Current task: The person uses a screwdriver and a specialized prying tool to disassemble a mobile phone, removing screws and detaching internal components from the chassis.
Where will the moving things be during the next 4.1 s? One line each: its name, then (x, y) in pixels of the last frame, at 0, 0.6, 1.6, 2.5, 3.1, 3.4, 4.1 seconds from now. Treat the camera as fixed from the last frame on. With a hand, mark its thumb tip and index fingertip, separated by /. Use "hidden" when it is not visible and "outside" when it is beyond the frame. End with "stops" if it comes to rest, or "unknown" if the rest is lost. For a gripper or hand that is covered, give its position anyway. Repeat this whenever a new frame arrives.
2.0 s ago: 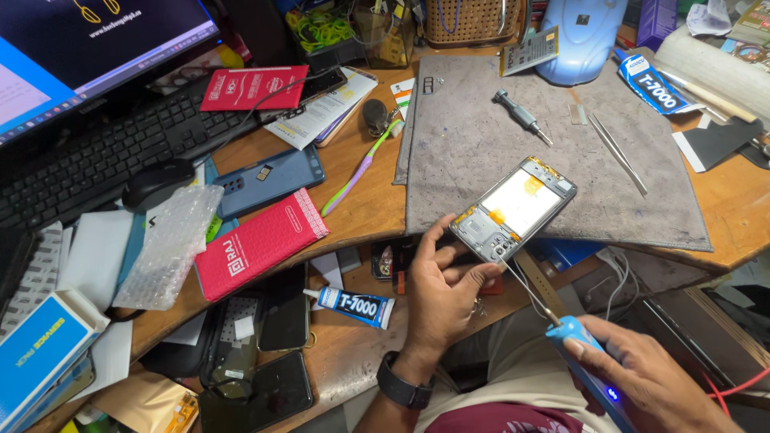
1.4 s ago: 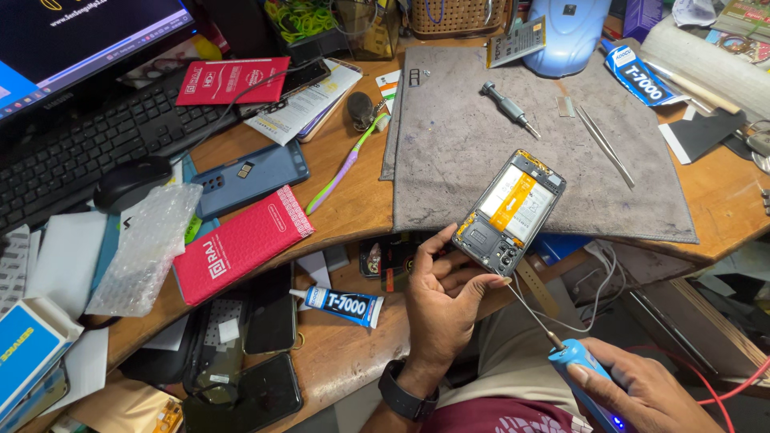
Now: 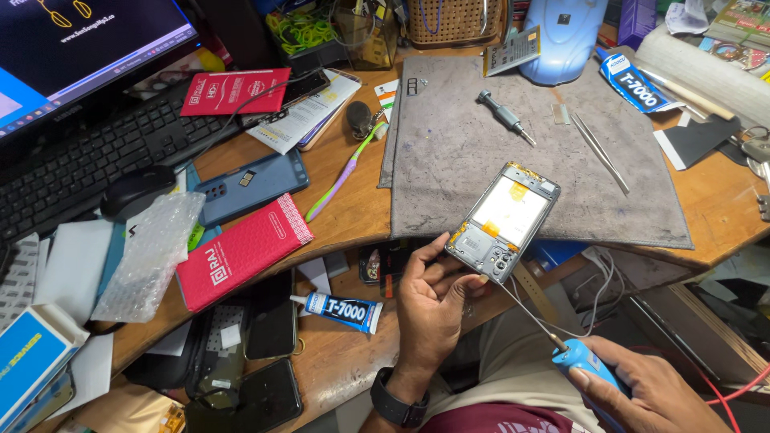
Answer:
opened smartphone with exposed battery: (503, 223) (518, 232) (525, 242) (465, 175) stops
blue electric rotary tool with long metal tip: (592, 379) (590, 366) (610, 369) (599, 310) (589, 312) (591, 304) (602, 301)
left hand: (473, 275)/(449, 237) (484, 280)/(479, 261) (479, 278)/(487, 267) (473, 208)/(461, 214) (498, 237)/(482, 200) (511, 247)/(480, 203) (514, 246)/(479, 205)
right hand: (578, 375)/(568, 353) (577, 372)/(571, 357) (596, 376)/(590, 356) (577, 298)/(572, 293) (569, 307)/(570, 305) (573, 305)/(576, 301) (584, 307)/(592, 299)

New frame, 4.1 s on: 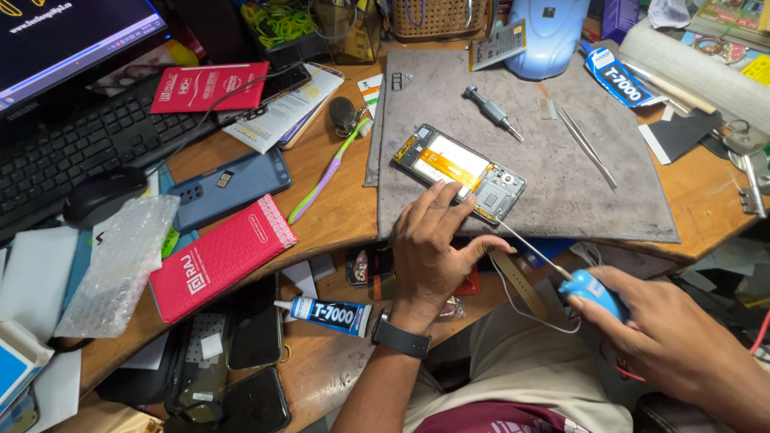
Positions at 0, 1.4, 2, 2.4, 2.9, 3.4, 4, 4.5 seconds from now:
blue electric rotary tool with long metal tip: (596, 298) (576, 292) (576, 289) (571, 288) (566, 286) (565, 284) (575, 287) (571, 286)
left hand: (507, 245)/(470, 203) (503, 236)/(474, 200) (502, 233)/(474, 200) (501, 234)/(468, 194) stops
right hand: (578, 306)/(585, 297) (574, 300)/(568, 282) (563, 293)/(567, 284) (563, 306)/(564, 283) (559, 303)/(557, 273) (557, 298)/(554, 268) (555, 295)/(568, 280) (563, 306)/(557, 274)

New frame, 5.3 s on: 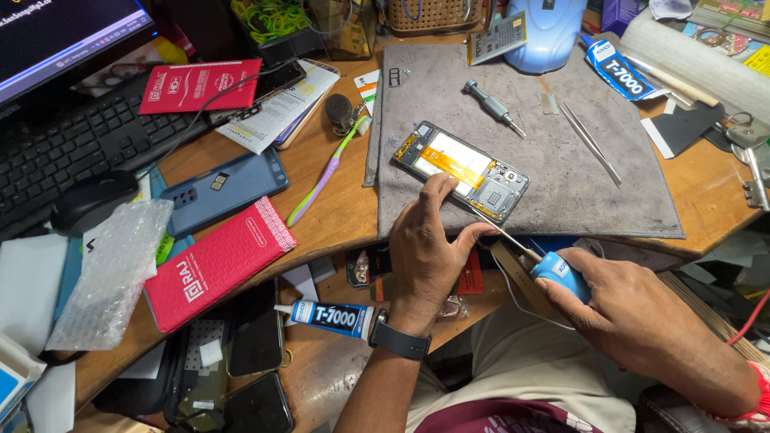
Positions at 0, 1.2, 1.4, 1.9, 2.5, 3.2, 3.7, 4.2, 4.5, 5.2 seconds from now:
blue electric rotary tool with long metal tip: (563, 279) (588, 289) (590, 291) (592, 289) (601, 282) (637, 280) (674, 249) (665, 268) (662, 285) (516, 163)
left hand: (498, 231)/(446, 175) (503, 228)/(450, 181) (506, 228)/(450, 181) (506, 226)/(450, 179) (508, 229)/(455, 182) (502, 218)/(498, 222) (495, 220)/(489, 214) (500, 207)/(483, 210) (513, 212)/(495, 215) (507, 232)/(484, 238)
right hand: (555, 297)/(556, 272) (569, 293)/(581, 272) (571, 297)/(580, 276) (575, 297)/(583, 275) (580, 290)/(587, 273) (614, 275)/(620, 264) (650, 226)/(648, 236) (641, 239)/(631, 251) (631, 257)/(626, 268) (497, 177)/(516, 158)

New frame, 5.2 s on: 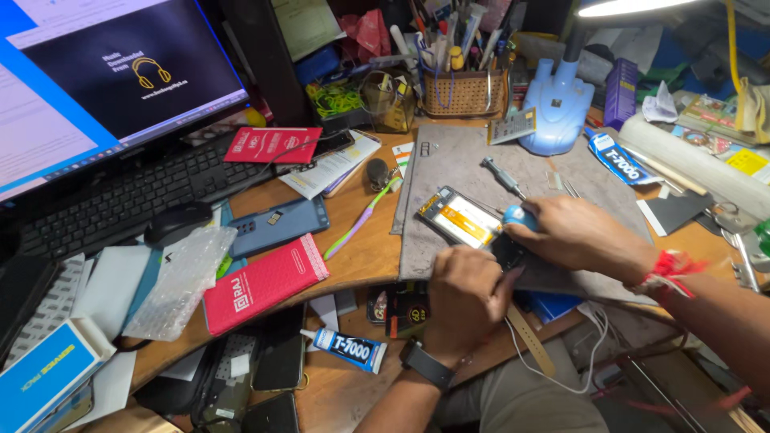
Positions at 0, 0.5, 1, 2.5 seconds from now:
blue electric rotary tool with long metal tip: (525, 220) (517, 215) (520, 213) (507, 192)
left hand: (512, 273)/(492, 276) (453, 220)/(415, 198) stops
right hand: (507, 229)/(526, 217) (503, 224)/(522, 212) (507, 222)/(526, 208) (497, 208)/(519, 197)

